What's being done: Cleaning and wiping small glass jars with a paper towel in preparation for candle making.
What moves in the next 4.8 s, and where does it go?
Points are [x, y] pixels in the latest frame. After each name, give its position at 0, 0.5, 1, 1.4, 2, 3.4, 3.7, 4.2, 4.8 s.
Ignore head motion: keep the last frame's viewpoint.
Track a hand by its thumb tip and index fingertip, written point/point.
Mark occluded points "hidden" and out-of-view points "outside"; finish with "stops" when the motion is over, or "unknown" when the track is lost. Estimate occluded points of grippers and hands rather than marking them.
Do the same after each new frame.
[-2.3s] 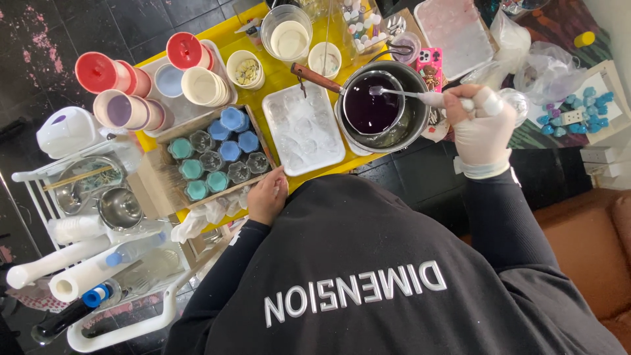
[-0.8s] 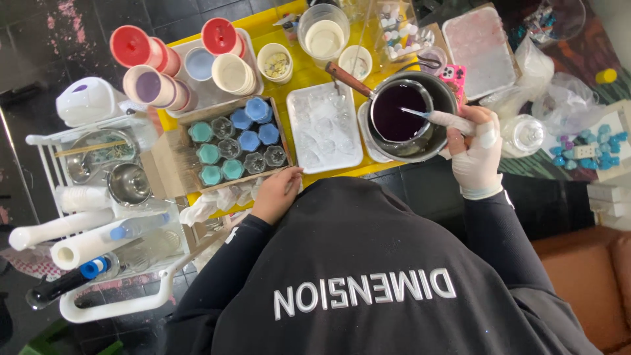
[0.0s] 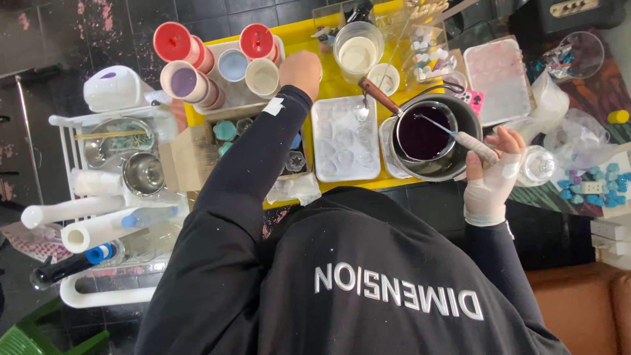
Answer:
metal spoon with white wrapped handle: [459, 137] [456, 136] [453, 137] [453, 139] [470, 123] stops
paper cup of small yellow adhesive pads: [307, 71] [309, 73] [308, 66] [323, 82] [330, 74] stops
left hand: [309, 68]/[311, 70] [307, 79]/[308, 80] [320, 91]/[312, 83] [320, 95]/[323, 96] [317, 122]/[318, 124] [285, 169]/[282, 167] [284, 170]/[283, 168] stops
right hand: [468, 153]/[497, 133] [476, 154]/[507, 130] [474, 156]/[506, 131] [472, 159]/[501, 138] [488, 164]/[506, 153] [324, 69]/[324, 68] [318, 75]/[321, 74] stops

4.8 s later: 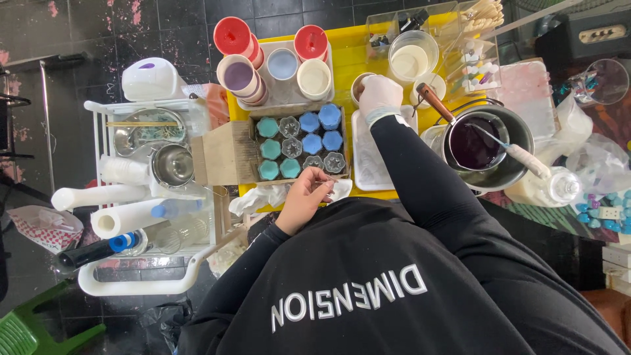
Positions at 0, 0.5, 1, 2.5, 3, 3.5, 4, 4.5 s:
small clear glass jar: [321, 186] [324, 184] [327, 182] [427, 189] [422, 186] [416, 175] [418, 152] [412, 140]
small yellow adhesive pad: hidden hidden hidden hidden [426, 180] [452, 175] [427, 176] [405, 177]
left hand: [330, 183]/[327, 180] [333, 181]/[330, 179] [330, 185]/[330, 173] [431, 184]/[430, 185] [421, 177]/[424, 182] [410, 161]/[421, 147] [409, 137]/[428, 136] [374, 132]/[424, 136]
right hand: [364, 90]/[363, 90] [366, 92]/[369, 90] [356, 93]/[363, 93] [443, 196]/[446, 187] [466, 194]/[467, 191] [459, 198]/[461, 192] [433, 216]/[435, 212] [433, 205]/[438, 204]

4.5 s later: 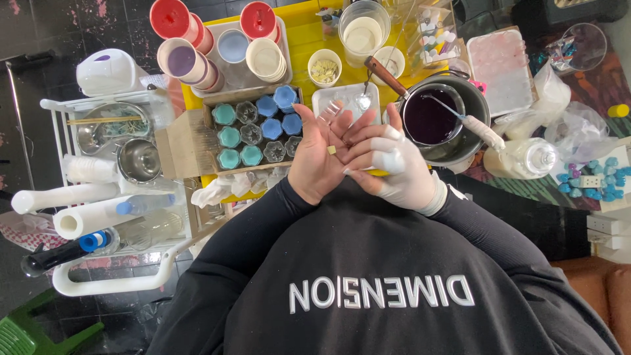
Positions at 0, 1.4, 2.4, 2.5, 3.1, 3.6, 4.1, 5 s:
small clear glass jar: [333, 111] [350, 156] [351, 158] [351, 159] [351, 157] [351, 157] [344, 144] [349, 147]
left hand: [293, 106]/[346, 106] [332, 162]/[361, 158] [341, 154]/[362, 157] [330, 154]/[359, 159] [334, 154]/[356, 159] [335, 152]/[359, 160] [315, 122]/[373, 135] [332, 123]/[359, 147]
right hand: [350, 174]/[354, 171] [365, 169]/[363, 161] [369, 169]/[364, 161] [367, 168]/[364, 160] [363, 165]/[362, 156] [366, 162]/[364, 152] [351, 179]/[350, 169] [437, 47]/[443, 36]

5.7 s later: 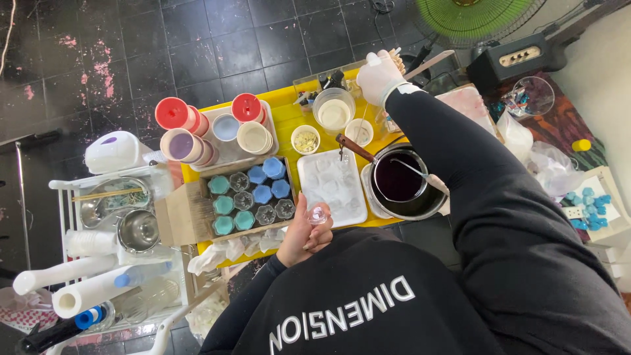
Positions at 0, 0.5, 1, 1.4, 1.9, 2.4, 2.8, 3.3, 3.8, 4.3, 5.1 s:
small clear glass jar: [317, 214] [321, 215] [317, 218] [317, 218] [316, 218] [317, 218] [318, 218] [317, 218] [317, 216] [317, 215] [295, 217]
left hand: [300, 194]/[327, 215] [305, 194]/[331, 215] [303, 198]/[327, 218] [304, 200]/[326, 220] [304, 201]/[325, 221] [304, 200]/[326, 219] [305, 200]/[327, 220] [304, 199]/[324, 219] [305, 198]/[326, 217] [305, 197]/[326, 215] [282, 199]/[302, 217]
right hand: [368, 89]/[371, 85] [367, 101]/[365, 96] [362, 118]/[356, 102] [355, 104]/[358, 102] [360, 111]/[359, 103] [356, 113]/[356, 104] [351, 105]/[355, 104] [356, 113]/[357, 102] [358, 113]/[363, 103] [347, 108]/[362, 95] [319, 155]/[335, 155]

